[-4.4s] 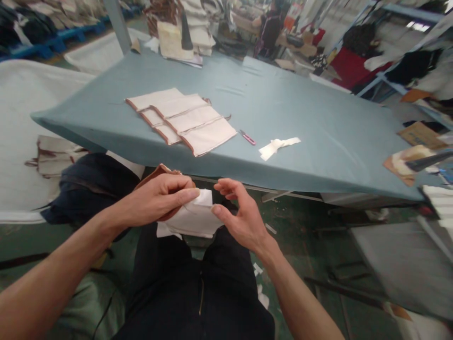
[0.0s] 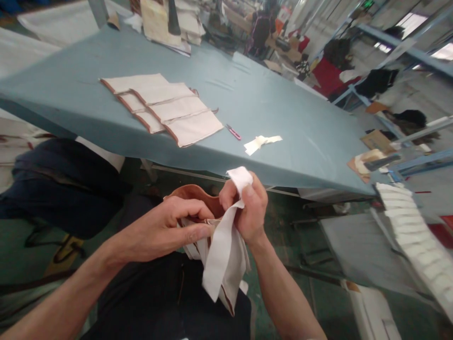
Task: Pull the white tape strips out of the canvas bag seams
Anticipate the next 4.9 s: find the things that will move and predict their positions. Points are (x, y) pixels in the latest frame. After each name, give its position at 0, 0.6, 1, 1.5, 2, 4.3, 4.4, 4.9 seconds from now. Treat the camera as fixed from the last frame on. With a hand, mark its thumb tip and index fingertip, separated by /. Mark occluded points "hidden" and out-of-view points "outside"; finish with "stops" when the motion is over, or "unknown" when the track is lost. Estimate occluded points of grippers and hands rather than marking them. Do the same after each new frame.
cream canvas bag with brown lining: (209, 241) (199, 234) (197, 235) (187, 235) (193, 240) (192, 246) (197, 241) (189, 250)
white tape strip: (225, 227) (233, 199) (204, 182) (205, 196) (198, 188) (230, 201) (231, 195) (213, 196)
left hand: (213, 227)/(206, 238) (193, 196)/(185, 214) (194, 196)/(187, 215) (183, 200)/(185, 206) (167, 215)/(180, 215) (159, 206)/(155, 220) (169, 210)/(178, 212) (192, 210)/(190, 219)
right hand: (256, 175)/(240, 193) (234, 184)/(230, 191) (198, 185)/(199, 194) (192, 205)/(195, 209) (182, 197)/(191, 208) (214, 210)/(221, 215) (214, 206)/(221, 214) (193, 211)/(209, 210)

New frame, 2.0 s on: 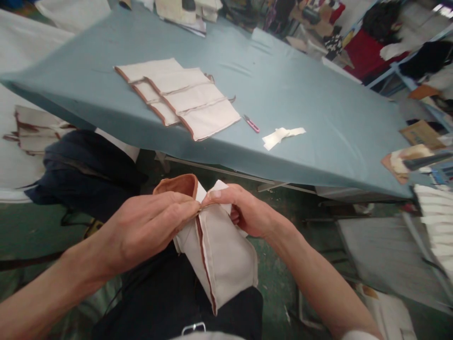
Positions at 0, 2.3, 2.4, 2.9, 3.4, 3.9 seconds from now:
cream canvas bag with brown lining: (214, 247) (212, 253) (218, 251) (211, 261) (209, 261) (202, 258)
white tape strip: (218, 190) (255, 208) (259, 203) (236, 202) (230, 208) (223, 210)
left hand: (185, 217)/(198, 219) (176, 207)/(172, 219) (187, 213)/(195, 213) (214, 217)/(210, 225) (211, 211)/(201, 222) (197, 217)/(195, 229)
right hand: (202, 201)/(209, 211) (240, 220)/(243, 221) (243, 220)/(245, 223) (216, 220)/(230, 215) (201, 236)/(219, 211) (207, 216)/(211, 221)

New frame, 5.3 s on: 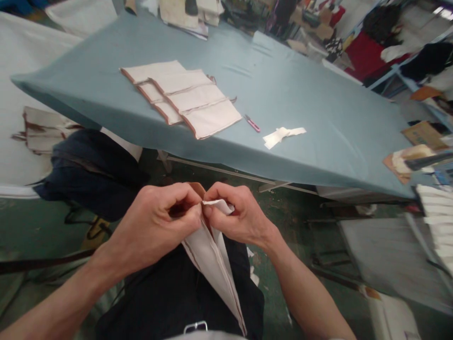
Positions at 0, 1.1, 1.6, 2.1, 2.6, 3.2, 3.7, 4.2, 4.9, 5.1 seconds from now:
cream canvas bag with brown lining: (210, 253) (204, 230) (207, 239) (206, 242) (206, 238) (202, 222) (203, 222) (202, 224) (200, 221) (196, 217)
white tape strip: (220, 206) (215, 206) (210, 220) (221, 217) (214, 222) (223, 211) (219, 212) (213, 208) (221, 208) (220, 209)
left hand: (197, 209)/(195, 222) (204, 204)/(204, 221) (205, 223)/(204, 236) (210, 229)/(212, 243) (211, 225)/(206, 245) (209, 210)/(209, 222) (211, 205)/(196, 225) (213, 204)/(192, 224) (204, 202)/(195, 224) (201, 204)/(194, 226)
right hand: (206, 211)/(208, 212) (214, 199)/(216, 214) (211, 210)/(210, 219) (214, 219)/(216, 224) (212, 218)/(213, 226) (216, 213)/(214, 222) (213, 210)/(210, 218) (209, 209)/(207, 214) (208, 202)/(217, 204) (202, 208)/(214, 207)

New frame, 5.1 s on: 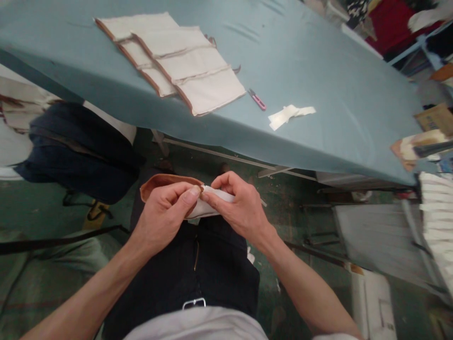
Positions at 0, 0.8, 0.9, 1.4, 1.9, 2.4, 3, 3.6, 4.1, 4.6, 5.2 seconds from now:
cream canvas bag with brown lining: (193, 202) (205, 210) (206, 210) (195, 203) (197, 207) (186, 203) (198, 217) (204, 226) (209, 223) (213, 226) (209, 232)
white tape strip: (219, 195) (213, 199) (214, 202) (214, 208) (205, 204) (208, 212) (200, 216) (201, 224) (216, 230) (219, 222) (213, 229)
left hand: (198, 189)/(190, 212) (201, 190)/(197, 208) (204, 194)/(200, 210) (204, 199)/(209, 209) (195, 191)/(197, 204) (197, 196)/(202, 205) (193, 199)/(194, 208) (199, 188)/(200, 193) (211, 201)/(190, 217) (210, 190)/(194, 209) (197, 201)/(202, 206)
right hand: (199, 193)/(212, 192) (201, 193)/(212, 198) (202, 195)/(214, 198) (206, 197)/(209, 201) (199, 188)/(207, 196) (202, 189)/(205, 200) (210, 194)/(201, 177) (196, 204)/(219, 211) (203, 207)/(232, 211) (210, 194)/(226, 207) (215, 204)/(227, 210)

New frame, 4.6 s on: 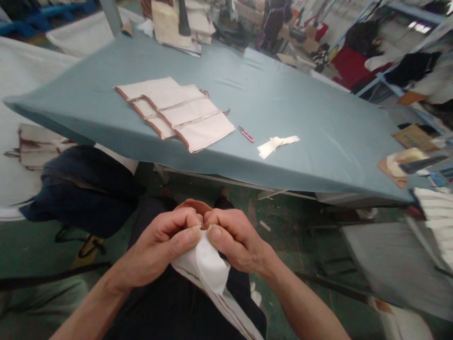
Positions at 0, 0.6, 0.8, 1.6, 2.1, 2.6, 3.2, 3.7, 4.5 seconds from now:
cream canvas bag with brown lining: (205, 266) (203, 272) (206, 270) (201, 265) (198, 272) (207, 261) (208, 274) (206, 267) (202, 266)
white tape strip: (211, 262) (207, 267) (208, 271) (202, 272) (199, 286) (199, 279) (201, 292) (207, 299) (217, 296)
left hand: (202, 230)/(189, 247) (192, 238)/(197, 243) (190, 245)/(203, 250) (184, 249)/(190, 253) (191, 260)/(163, 272) (203, 242)/(184, 266) (203, 258)/(177, 272) (196, 270)/(175, 290) (205, 290)/(178, 298)
right hand: (202, 234)/(218, 245) (208, 242)/(219, 246) (208, 252)/(221, 250) (207, 254)/(208, 258) (196, 265)/(206, 266) (206, 253)/(215, 264) (204, 269)/(214, 276) (200, 266)/(211, 266) (202, 244)/(206, 258)

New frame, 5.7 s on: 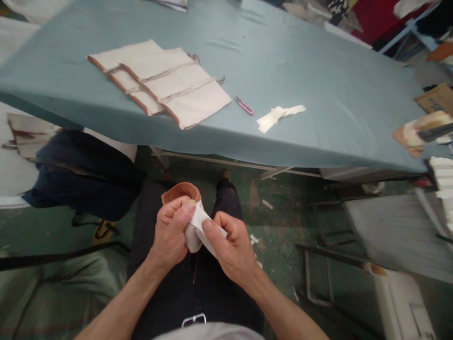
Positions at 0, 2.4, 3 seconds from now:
cream canvas bag with brown lining: (190, 219) outside outside
flat cream canvas bag with brown trim: (178, 87) (178, 87) (167, 84)
left hand: (198, 201)/(182, 224) (94, 151)/(107, 159) (146, 111)/(143, 106)

